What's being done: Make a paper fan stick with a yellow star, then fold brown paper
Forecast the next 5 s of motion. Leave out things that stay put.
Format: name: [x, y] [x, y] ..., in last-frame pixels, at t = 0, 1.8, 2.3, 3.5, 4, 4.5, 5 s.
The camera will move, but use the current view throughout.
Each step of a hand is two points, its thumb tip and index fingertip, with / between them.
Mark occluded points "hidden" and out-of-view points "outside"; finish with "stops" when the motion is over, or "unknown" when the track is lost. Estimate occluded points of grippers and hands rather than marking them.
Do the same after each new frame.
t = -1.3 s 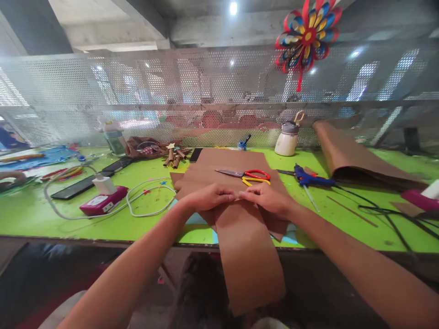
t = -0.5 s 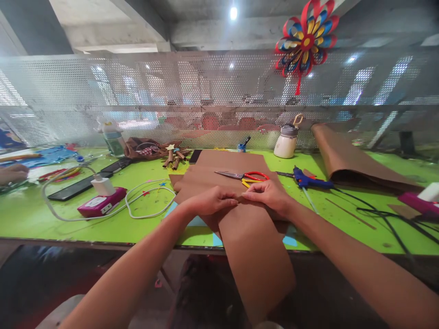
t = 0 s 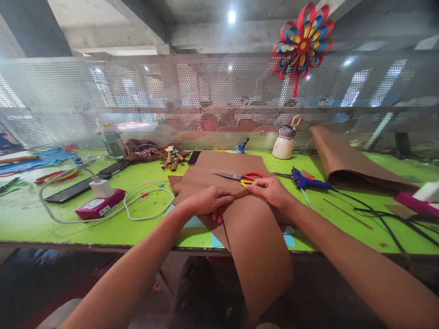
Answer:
long brown paper strip: [257, 250] [238, 250] [236, 256] [242, 275] [241, 275] [253, 275] [276, 264]
left hand: [237, 200]/[234, 210] [233, 188]/[235, 200] [233, 207]/[231, 209] [225, 207]/[229, 209] [219, 208]/[227, 210] [222, 209]/[227, 210] [234, 199]/[226, 210]
right hand: [247, 188]/[250, 195] [240, 202]/[239, 206] [240, 207]/[240, 210] [250, 207]/[249, 211] [254, 208]/[253, 211] [254, 208]/[253, 211] [249, 196]/[246, 202]

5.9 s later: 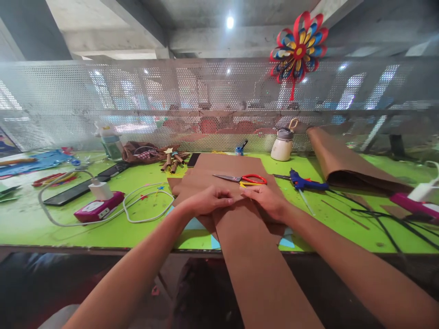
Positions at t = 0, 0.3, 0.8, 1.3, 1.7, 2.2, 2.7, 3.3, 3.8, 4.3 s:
long brown paper strip: [258, 263] [258, 264] [247, 265] [248, 266] [240, 258] [235, 254] [237, 263] [245, 256] [263, 239] [226, 239]
left hand: [236, 202]/[236, 208] [235, 203]/[237, 210] [236, 203]/[229, 213] [236, 205]/[232, 211] [236, 205]/[234, 210] [230, 199]/[226, 207] [227, 201]/[218, 210] [227, 199]/[218, 208] [235, 203]/[230, 216] [229, 194]/[231, 204]
right hand: [241, 191]/[248, 202] [241, 194]/[242, 199] [241, 200]/[241, 206] [241, 203]/[244, 209] [240, 204]/[243, 211] [242, 198]/[249, 207] [245, 198]/[254, 205] [251, 186]/[243, 185] unknown

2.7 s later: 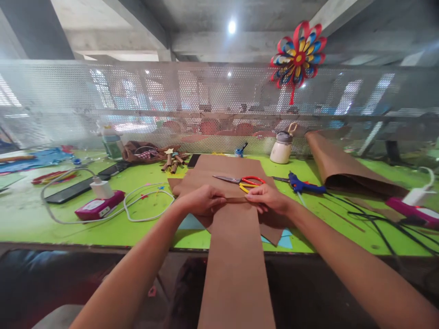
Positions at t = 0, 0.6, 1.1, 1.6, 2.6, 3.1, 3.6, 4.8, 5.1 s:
long brown paper strip: [237, 263] [245, 256] [263, 240] [226, 239] [233, 242] [233, 243] [232, 242] [232, 245] [232, 248]
left hand: [227, 201]/[218, 210] [228, 200]/[218, 208] [235, 203]/[230, 217] [229, 195]/[231, 205] [226, 212]/[229, 211] [229, 214]/[231, 214] [225, 212]/[225, 212] [221, 212]/[219, 213] [219, 213]/[219, 216]
right hand: [245, 199]/[254, 207] [251, 188]/[243, 186] unknown

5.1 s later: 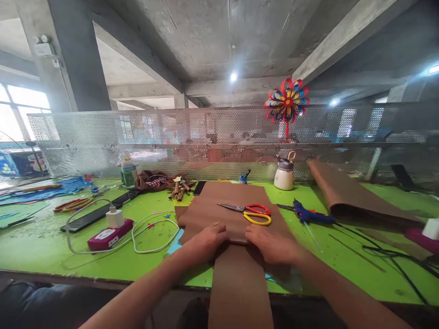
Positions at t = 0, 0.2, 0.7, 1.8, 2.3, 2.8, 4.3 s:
long brown paper strip: [239, 285] [241, 300] [246, 303] [231, 303] [250, 301] [253, 295] [257, 288]
left hand: [225, 243]/[225, 246] [227, 243]/[228, 246] [228, 240]/[225, 241] [235, 227]/[225, 238] [237, 232]/[228, 241] [238, 231]/[237, 240] [237, 232]/[229, 243]
right hand: [259, 246]/[252, 247] [260, 246]/[253, 247] [255, 243]/[256, 247] [248, 236]/[250, 241] [249, 232]/[251, 239] [245, 226]/[250, 239] [247, 228]/[252, 233]

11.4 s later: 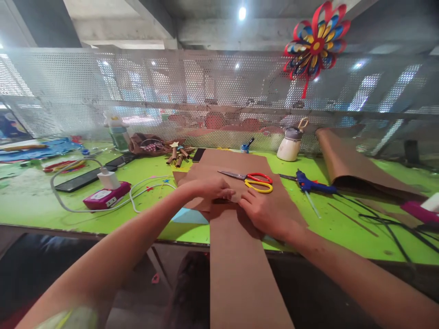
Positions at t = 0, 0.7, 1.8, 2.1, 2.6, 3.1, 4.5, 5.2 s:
long brown paper strip: [242, 265] [246, 262] [251, 259] [247, 262] [245, 260] [246, 261] [238, 255] [246, 255]
left hand: [234, 198]/[224, 204] [239, 197]/[236, 204] [238, 198]/[234, 205] [239, 202]/[234, 207] [237, 199]/[228, 207] [234, 198]/[229, 204] [233, 194]/[224, 203] [240, 201]/[237, 206]
right hand: [245, 206]/[244, 211] [243, 196]/[241, 192] [246, 193]/[247, 200] [244, 200]/[244, 206] [246, 197]/[250, 206] [251, 193]/[258, 203] [252, 191]/[256, 199] [246, 206]/[237, 199]

